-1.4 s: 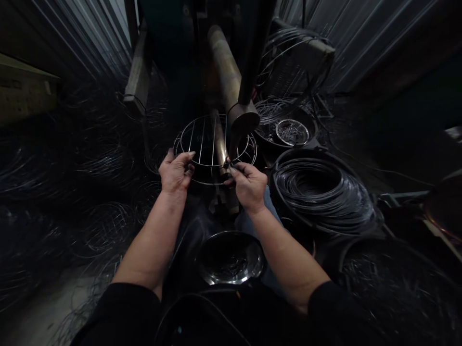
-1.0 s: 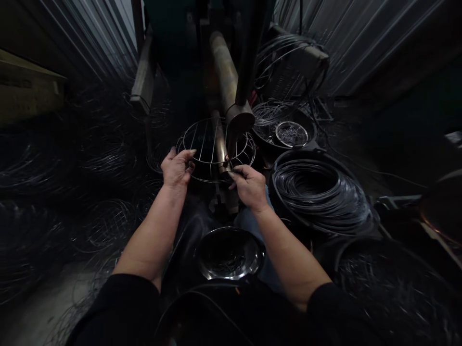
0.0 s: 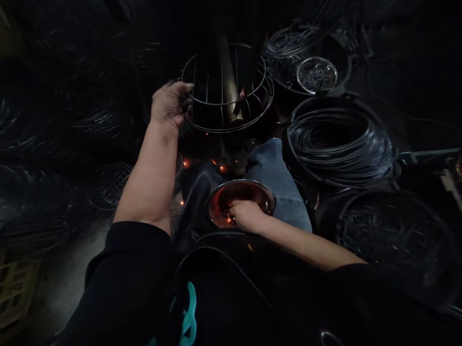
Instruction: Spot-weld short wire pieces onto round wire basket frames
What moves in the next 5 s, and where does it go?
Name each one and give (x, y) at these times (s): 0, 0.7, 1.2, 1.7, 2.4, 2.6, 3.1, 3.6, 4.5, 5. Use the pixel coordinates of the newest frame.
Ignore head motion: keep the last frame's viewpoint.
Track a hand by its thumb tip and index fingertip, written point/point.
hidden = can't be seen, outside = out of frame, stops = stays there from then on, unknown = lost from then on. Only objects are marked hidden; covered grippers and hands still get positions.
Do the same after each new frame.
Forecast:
round wire basket frame: (226, 88) (218, 90) (221, 83) (222, 80) (221, 82) (222, 85) (224, 84) (221, 87) (215, 92) (218, 79)
left hand: (186, 82)/(177, 82) (188, 99)/(167, 92) (194, 94)/(176, 85) (193, 87)/(172, 79) (191, 89)/(173, 83) (192, 89)/(172, 85) (193, 87)/(180, 87) unknown
right hand: (236, 217)/(233, 219) (242, 114)/(234, 120) (243, 116)/(241, 115) (243, 112)/(242, 112) (242, 108)/(240, 109) (241, 117)/(238, 113) (243, 115)/(239, 116) (234, 215)/(231, 217) (241, 139)/(236, 137) (242, 109)/(237, 106)

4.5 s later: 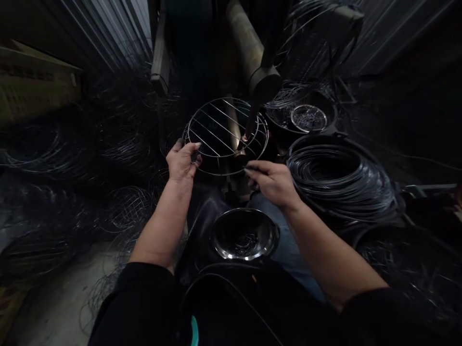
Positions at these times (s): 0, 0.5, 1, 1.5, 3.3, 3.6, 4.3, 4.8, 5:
round wire basket frame: (225, 136) (228, 128) (230, 128) (232, 128) (233, 131) (236, 129) (230, 133) (234, 130) (233, 128)
left hand: (198, 144)/(185, 136) (203, 137)/(186, 126) (208, 135)/(196, 126) (209, 135)/(194, 126) (207, 132)/(197, 131) (202, 123)/(199, 128) (206, 136)/(189, 127) (211, 136)/(193, 126) (211, 134)/(195, 123)
right hand: (246, 173)/(242, 171) (246, 150)/(243, 147) (249, 151)/(248, 149) (248, 150)/(248, 150) (243, 152)/(244, 153) (242, 201)/(238, 200) (250, 176)/(243, 174) (247, 153)/(244, 151) (247, 152)/(246, 150)

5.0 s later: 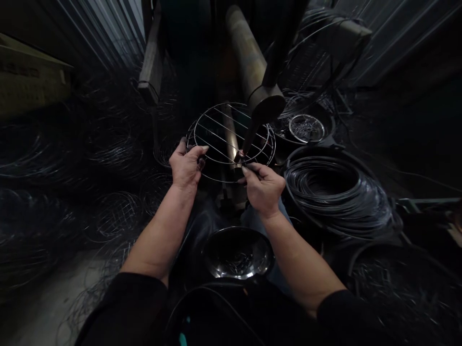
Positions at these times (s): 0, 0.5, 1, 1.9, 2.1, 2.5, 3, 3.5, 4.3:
right hand: (245, 168)/(244, 165) (245, 162)/(243, 160) (244, 171)/(240, 167) (264, 167)/(266, 158) (256, 165)/(253, 161) (248, 170)/(241, 167) (247, 168)/(242, 167) (249, 169)/(245, 167) (250, 201)/(250, 195)

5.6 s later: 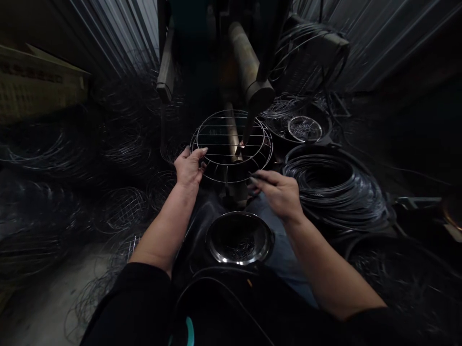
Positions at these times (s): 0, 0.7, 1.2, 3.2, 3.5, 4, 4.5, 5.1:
round wire basket frame: (231, 145) (231, 138) (230, 135) hidden (230, 138) (233, 136) (232, 134) (232, 132)
left hand: (206, 148)/(196, 146) (207, 142)/(193, 136) (207, 138)/(198, 138) unknown
right hand: (251, 182)/(248, 179) (245, 158)/(243, 158) (245, 152)/(242, 154) (242, 250)/(237, 254) (244, 209)/(237, 206) (245, 159)/(241, 160) (244, 156)/(243, 156) (245, 156)/(244, 155)

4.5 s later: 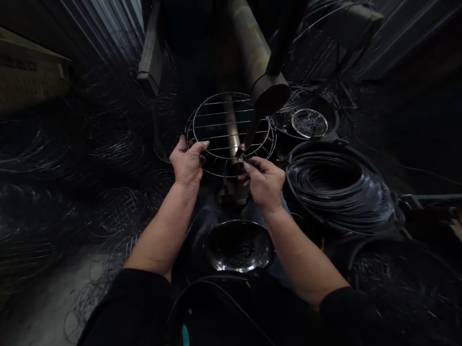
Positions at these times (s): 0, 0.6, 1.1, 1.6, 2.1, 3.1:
right hand: (245, 161)/(243, 160) (246, 160)/(245, 158) (246, 163)/(245, 164) (246, 161)/(243, 160) (244, 163)/(243, 159) (276, 165)/(277, 156)

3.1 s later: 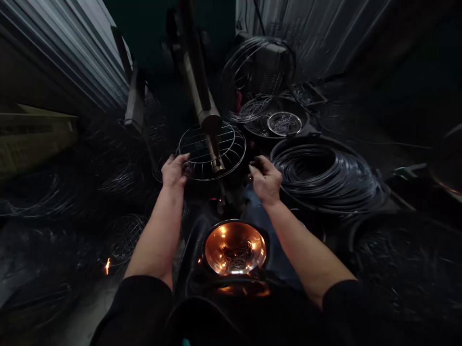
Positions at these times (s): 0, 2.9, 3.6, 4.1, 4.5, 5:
round wire basket frame: (211, 151) (218, 191) (214, 196) (209, 201) (206, 207) (212, 201)
shiny steel bowl of short wire pieces: (235, 248) hidden (377, 252) stops
left hand: (188, 156)/(177, 156) (197, 204)/(194, 188) (186, 202)/(178, 184) (178, 212)/(166, 187) (178, 223)/(163, 195) (188, 217)/(173, 191)

